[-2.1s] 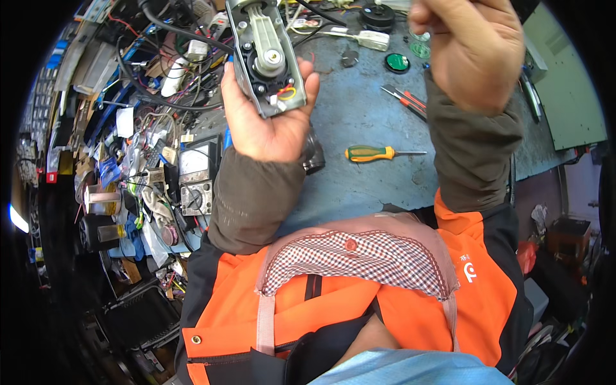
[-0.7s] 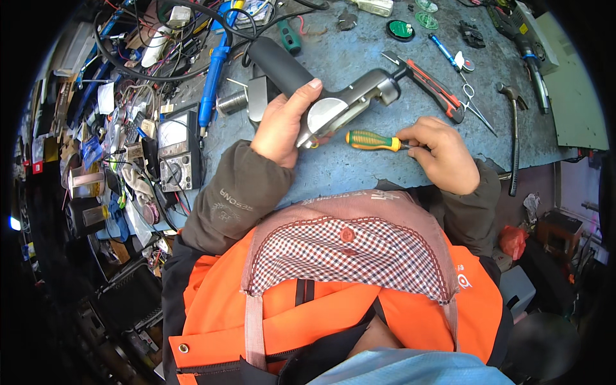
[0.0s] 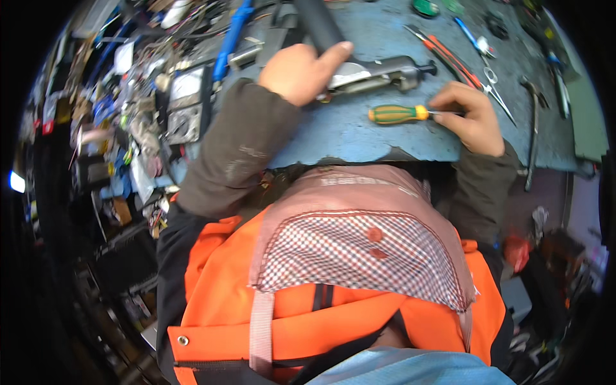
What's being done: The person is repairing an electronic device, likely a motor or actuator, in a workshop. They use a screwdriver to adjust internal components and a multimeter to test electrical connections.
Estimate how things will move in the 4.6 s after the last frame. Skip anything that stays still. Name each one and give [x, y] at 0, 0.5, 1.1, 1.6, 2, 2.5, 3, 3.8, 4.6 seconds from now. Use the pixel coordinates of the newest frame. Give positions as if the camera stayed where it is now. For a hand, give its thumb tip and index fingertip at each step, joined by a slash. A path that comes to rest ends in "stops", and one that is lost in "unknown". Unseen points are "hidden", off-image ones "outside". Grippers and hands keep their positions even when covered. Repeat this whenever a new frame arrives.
red multimeter probe with lead: hidden [223, 152] [220, 159] [257, 162] [258, 165] [246, 182] [253, 234] [261, 223] [329, 174]
black multimeter probe with lead: hidden hidden hidden hidden hidden hidden [247, 226] hidden [313, 162]
left hand: [348, 51]/[320, 78] [186, 181]/[184, 183] [239, 171]/[231, 178] [205, 198]/[209, 204] [245, 192]/[248, 187] [251, 214]/[254, 215] [260, 249]/[261, 243] [150, 129]/[145, 121] [315, 199]/[329, 184]
right hand: [440, 119]/[434, 107] [430, 139]/[417, 131] [274, 195]/[255, 190] [276, 152]/[265, 153] [271, 157]/[269, 155] [256, 176]/[254, 180] [248, 215]/[217, 211] [251, 206]/[233, 209] [309, 169]/[295, 147]

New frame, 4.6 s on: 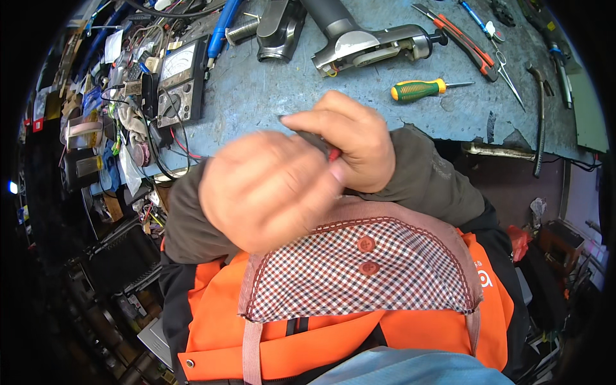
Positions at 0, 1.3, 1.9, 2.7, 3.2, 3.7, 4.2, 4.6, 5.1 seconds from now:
red multimeter probe with lead: [332, 153] [346, 97] [365, 129] [338, 99] [339, 89] [336, 95] stops
black multimeter probe with lead: [310, 138] [363, 92] [343, 106] [362, 75] [376, 64] [368, 72] stops
left hand: [313, 187]/[333, 165] [305, 77]/[317, 71] [298, 86]/[314, 77] [260, 102]/[266, 83] [315, 94]/[308, 80] [314, 91]/[309, 80] [316, 90]/[315, 84] stops
right hand: [304, 149]/[286, 116] [345, 93]/[341, 73] [319, 108]/[318, 84] [344, 73]/[336, 70] [350, 64]/[343, 58] [343, 69]/[337, 64] stops

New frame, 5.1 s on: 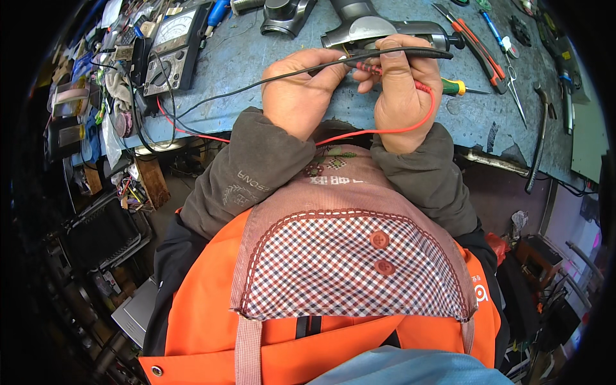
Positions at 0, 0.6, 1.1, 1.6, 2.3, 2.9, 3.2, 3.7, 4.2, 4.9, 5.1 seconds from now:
red multimeter probe with lead: [373, 69] [405, 88] [362, 69] [361, 68] [397, 96] [390, 102] [400, 109] [362, 73] [368, 80] [289, 72] [303, 48]
black multimeter probe with lead: [414, 52] [393, 50] [399, 44] [397, 43] [349, 39] [333, 53] [346, 54] [392, 43] [407, 70] [289, 77] [226, 56]
left hand: [344, 66]/[344, 58] [342, 66]/[341, 59] [341, 67]/[343, 59] [340, 67]/[342, 60] [300, 74]/[302, 65] [293, 82]/[294, 73] [297, 84]/[299, 73] [335, 68]/[339, 63] [343, 63]/[343, 56] [287, 75]/[303, 79] [230, 46]/[235, 43]
right hand: [387, 46]/[378, 40] [363, 56]/[362, 37] [367, 52]/[365, 38] [365, 53]/[362, 37] [329, 58]/[321, 39] [319, 70]/[311, 46] [327, 69]/[320, 46] [364, 55]/[359, 39] [368, 74]/[370, 52] [356, 113]/[343, 56] [389, 106]/[378, 85]

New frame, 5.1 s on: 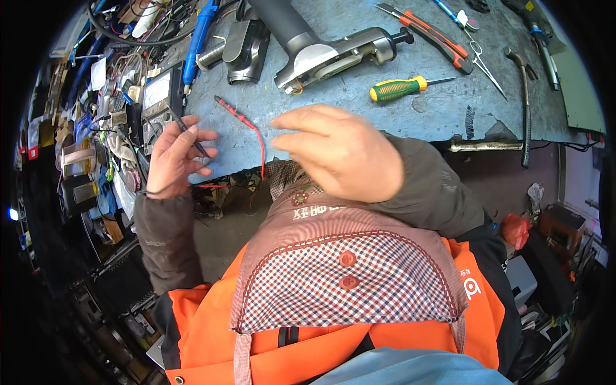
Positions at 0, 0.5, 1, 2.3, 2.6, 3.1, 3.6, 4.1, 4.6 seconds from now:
grey massage gun with open housing: [313, 55] [313, 55] [320, 45] outside outside outside outside outside [218, 9]
green and yellow screwdriver: [406, 87] [406, 87] [406, 87] outside hidden outside outside outside outside
left hand: [190, 126]/[197, 119] [142, 214]/[161, 228] [256, 30]/[279, 44] unknown
right hand: [302, 152]/[282, 141] [397, 62]/[375, 20] [394, 53]/[363, 10] unknown

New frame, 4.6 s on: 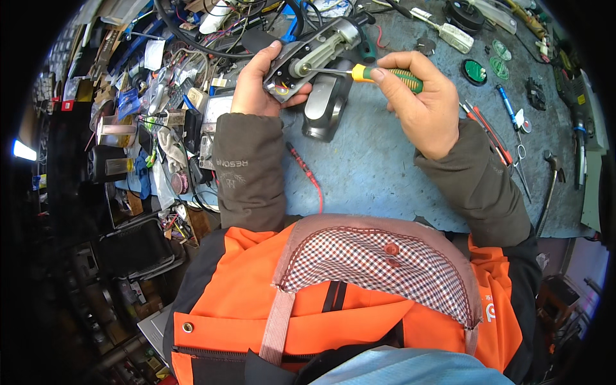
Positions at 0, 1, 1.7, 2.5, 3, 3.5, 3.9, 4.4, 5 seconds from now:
grey massage gun with open housing: [310, 56] [323, 64] [324, 67] [345, 46] [370, 59] [366, 56] [367, 65] [371, 61] [368, 73]
green and yellow screwdriver: [373, 75] [380, 98] [383, 103] [413, 94] [436, 111] [431, 110] [422, 114] [428, 109] [420, 130]
left hand: [276, 45]/[297, 56] [311, 79]/[304, 52] [313, 94]/[306, 56] [329, 72]/[328, 43] [356, 81]/[350, 58] [352, 79]/[347, 56] [352, 86]/[347, 65] [353, 89]/[379, 30] [347, 105]/[377, 88]
right hand: [375, 76]/[377, 68] [377, 103]/[381, 90] [383, 113]/[386, 98] [419, 101]/[419, 84] [444, 119]/[442, 106] [439, 116]/[436, 105] [436, 129]/[433, 103] [430, 121]/[424, 109] [425, 142]/[426, 117]

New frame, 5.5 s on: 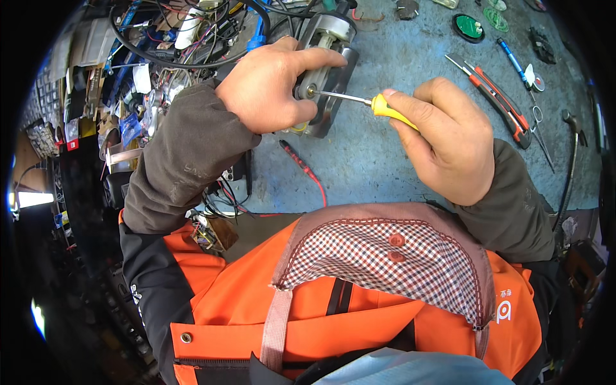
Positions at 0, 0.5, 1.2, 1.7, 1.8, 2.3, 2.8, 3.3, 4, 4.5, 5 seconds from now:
grey massage gun with open housing: [316, 69] [316, 65] [308, 70] [310, 68] [310, 67] [308, 68] [298, 71] [295, 72] [283, 74] stops
green and yellow screwdriver: [392, 109] [395, 113] [387, 114] [394, 118] [396, 114] [392, 108] [382, 110] [382, 110] [368, 107] [363, 118] [374, 108]
left hand: [304, 104]/[339, 62] [306, 101]/[338, 57] [293, 105]/[331, 59] [304, 107]/[326, 33] [300, 106]/[321, 33] [293, 106]/[320, 31] [278, 108]/[303, 33] [277, 109]/[300, 36] [272, 110]/[289, 36] stops
right hand: [400, 122]/[388, 97] [394, 130]/[379, 100] [398, 134]/[370, 109] [404, 131]/[386, 103] [406, 126]/[392, 106] [400, 129]/[392, 115] [393, 127]/[381, 114] [396, 127]/[379, 115] [388, 123]/[362, 111] [372, 131]/[357, 108] [386, 125]/[370, 89]

